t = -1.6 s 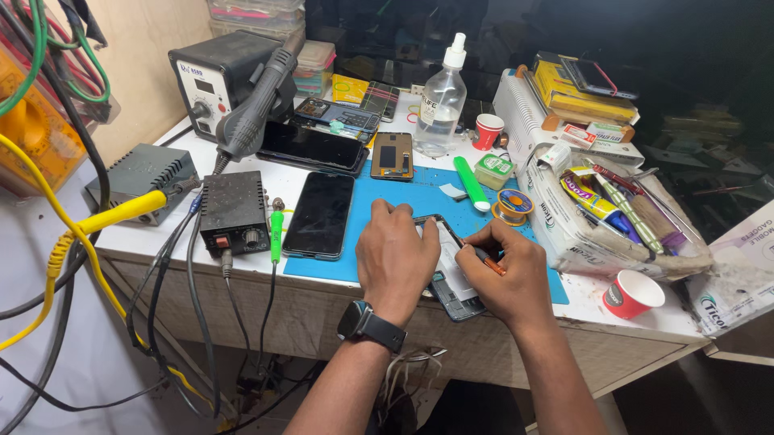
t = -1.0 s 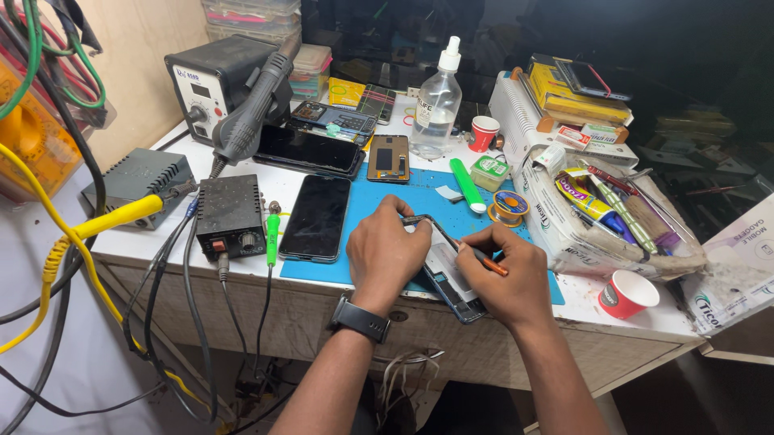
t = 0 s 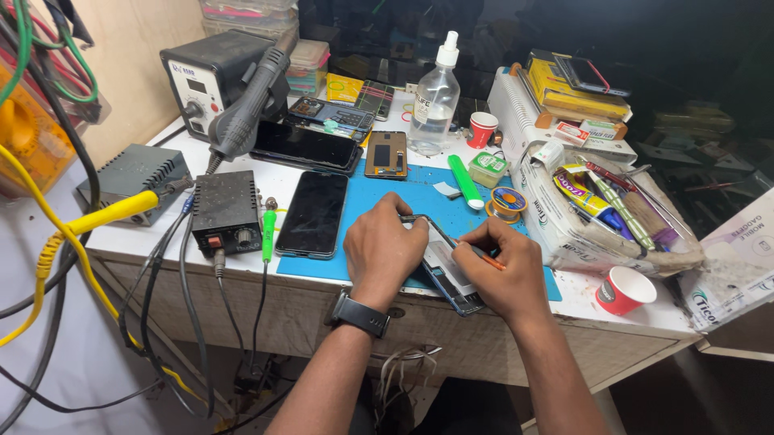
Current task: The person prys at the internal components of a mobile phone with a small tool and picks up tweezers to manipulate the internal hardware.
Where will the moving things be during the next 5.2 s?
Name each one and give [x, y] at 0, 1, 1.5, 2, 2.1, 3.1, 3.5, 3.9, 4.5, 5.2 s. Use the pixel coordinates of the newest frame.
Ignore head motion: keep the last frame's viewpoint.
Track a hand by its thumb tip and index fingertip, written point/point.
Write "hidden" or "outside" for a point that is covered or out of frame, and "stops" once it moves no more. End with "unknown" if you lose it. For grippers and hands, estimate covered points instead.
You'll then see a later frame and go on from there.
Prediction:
precision knife with copper handle: [478, 251] [476, 244] [475, 245] [472, 240] [469, 240] [469, 242] [466, 235] [474, 232] [479, 230] [466, 229]
right hand: [461, 247]/[466, 245] [458, 240]/[461, 235] [454, 238]/[460, 237] [451, 233]/[455, 231] [451, 234]/[455, 230] [451, 244]/[450, 234] [451, 238]/[451, 228] [452, 229]/[453, 227] stops

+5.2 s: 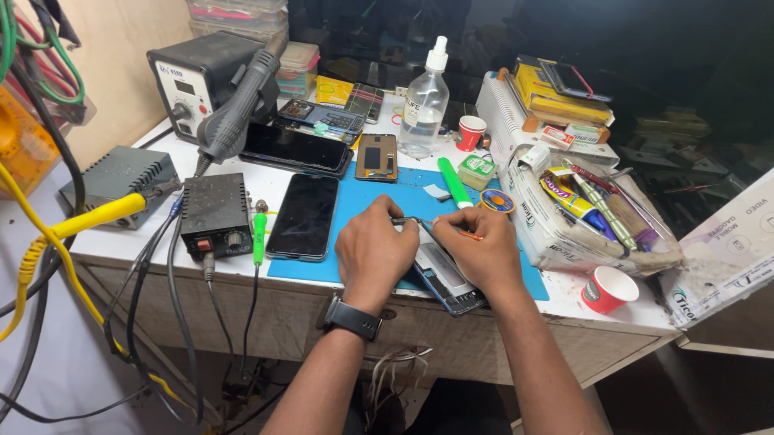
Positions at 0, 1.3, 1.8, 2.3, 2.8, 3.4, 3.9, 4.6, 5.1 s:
opened phone frame with silver plate: [440, 267] [440, 265] [441, 268] [436, 261] [428, 264] [428, 275] [414, 276] stops
precision knife with copper handle: [457, 230] [453, 228] [454, 231] [475, 213] [515, 199] [498, 192] [508, 191] [489, 195] [484, 197]
left hand: [412, 221]/[396, 215] [413, 221]/[396, 215] [413, 222]/[396, 218] [417, 212]/[401, 208] [415, 208]/[405, 201] [432, 224]/[419, 209] [430, 221]/[410, 192] [431, 223]/[405, 201] [434, 220]/[412, 191]
right hand: [440, 228]/[443, 228] [433, 226]/[434, 221] [433, 228]/[435, 225] [456, 200]/[445, 196] [496, 188]/[485, 192] [451, 211]/[482, 213] [470, 203]/[490, 213] [451, 220]/[480, 220] [442, 219]/[473, 222]

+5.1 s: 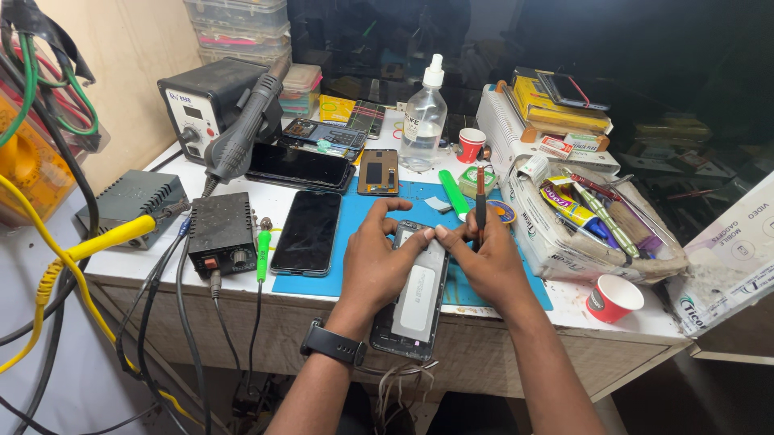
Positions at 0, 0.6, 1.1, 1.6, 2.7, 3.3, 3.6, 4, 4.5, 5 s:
opened phone frame with silver plate: [414, 290] [459, 264] [438, 251] [393, 259] [391, 246] [389, 247] [389, 246] [391, 247] [389, 243] [388, 235]
precision knife with copper handle: [481, 208] [541, 209] [521, 207] [517, 220] [485, 274] [479, 276] [476, 276] [475, 276] [480, 279] [484, 278]
left hand: [432, 233]/[409, 205] [438, 265]/[420, 188] [477, 272]/[399, 213] [405, 278]/[371, 231] [403, 262]/[380, 219] [400, 257]/[377, 216] [399, 257]/[377, 217] [401, 259]/[379, 217] [399, 257]/[377, 212] [396, 245]/[375, 205]
right hand: [440, 231]/[472, 233] [495, 210]/[521, 221] [479, 214]/[499, 228] [497, 221]/[482, 224] [466, 264]/[466, 266] [460, 266]/[463, 271] [458, 266]/[462, 270] [458, 267]/[465, 273] [462, 268]/[466, 272] [465, 273]/[465, 271]

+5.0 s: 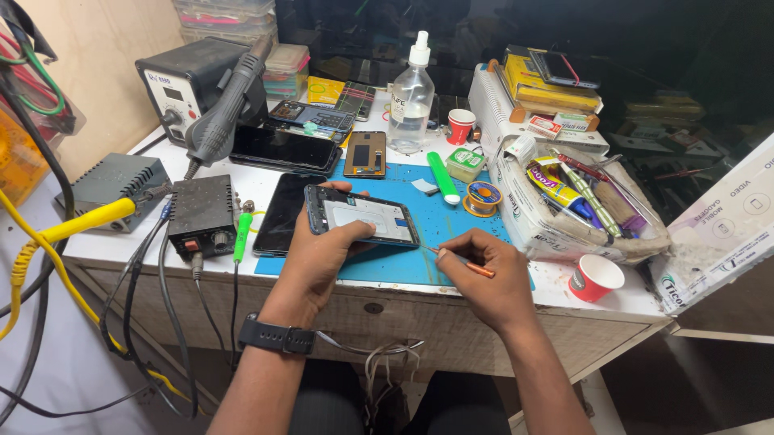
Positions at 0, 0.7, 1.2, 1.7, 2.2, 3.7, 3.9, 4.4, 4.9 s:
precision knife with copper handle: [461, 261] [472, 268] [472, 273] [464, 273] [462, 274] [456, 277] [453, 278] [455, 276] [447, 272]
left hand: [371, 228]/[352, 189] [370, 201]/[364, 179] stops

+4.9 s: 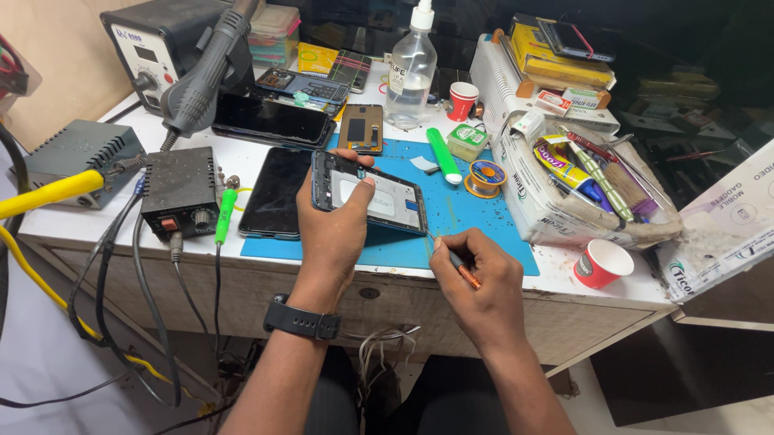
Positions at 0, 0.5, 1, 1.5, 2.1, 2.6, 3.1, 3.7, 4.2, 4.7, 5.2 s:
opened phone frame with silver plate: [371, 195] [370, 197] [371, 199] [370, 197] [372, 192] [369, 188] [366, 183] [368, 182] [374, 181] [408, 179] [410, 181]
precision knife with copper handle: [455, 260] [456, 260] [459, 263] [460, 258] [462, 260] [481, 239] [454, 223] [456, 220] [496, 224] [473, 244] [475, 241]
left hand: [370, 183]/[359, 158] [370, 184]/[359, 160] [372, 185]/[359, 160] [371, 182]/[358, 157] [371, 181]/[360, 155] [370, 176]/[357, 149] [367, 170]/[356, 145] [367, 170]/[355, 144] [374, 168]/[364, 141] [404, 158]/[372, 133] [405, 163]/[367, 139]
right hand: [437, 246]/[444, 252] [437, 246]/[442, 251] [440, 247]/[445, 252] [441, 245]/[444, 249] [442, 246]/[447, 250] [455, 234]/[450, 218] [442, 230]/[431, 217] [445, 227]/[439, 208] [477, 208]/[468, 189] [451, 238]/[453, 232] [451, 234]/[453, 230]

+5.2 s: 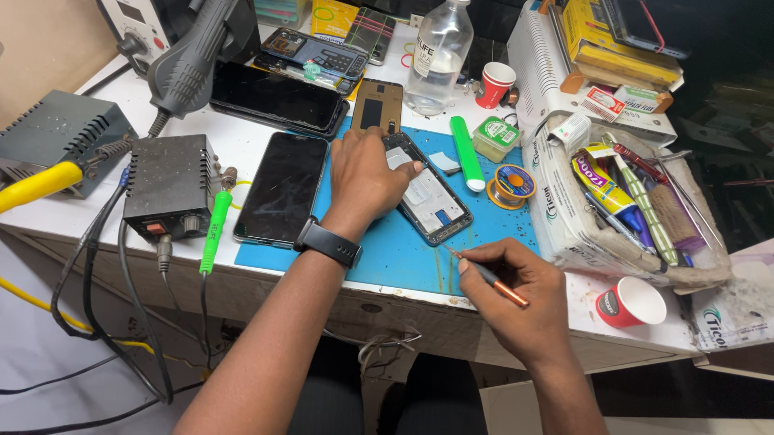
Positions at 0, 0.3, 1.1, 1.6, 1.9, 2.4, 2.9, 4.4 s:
precision knife with copper handle: [489, 277] [485, 274] [473, 282] [476, 281] stops

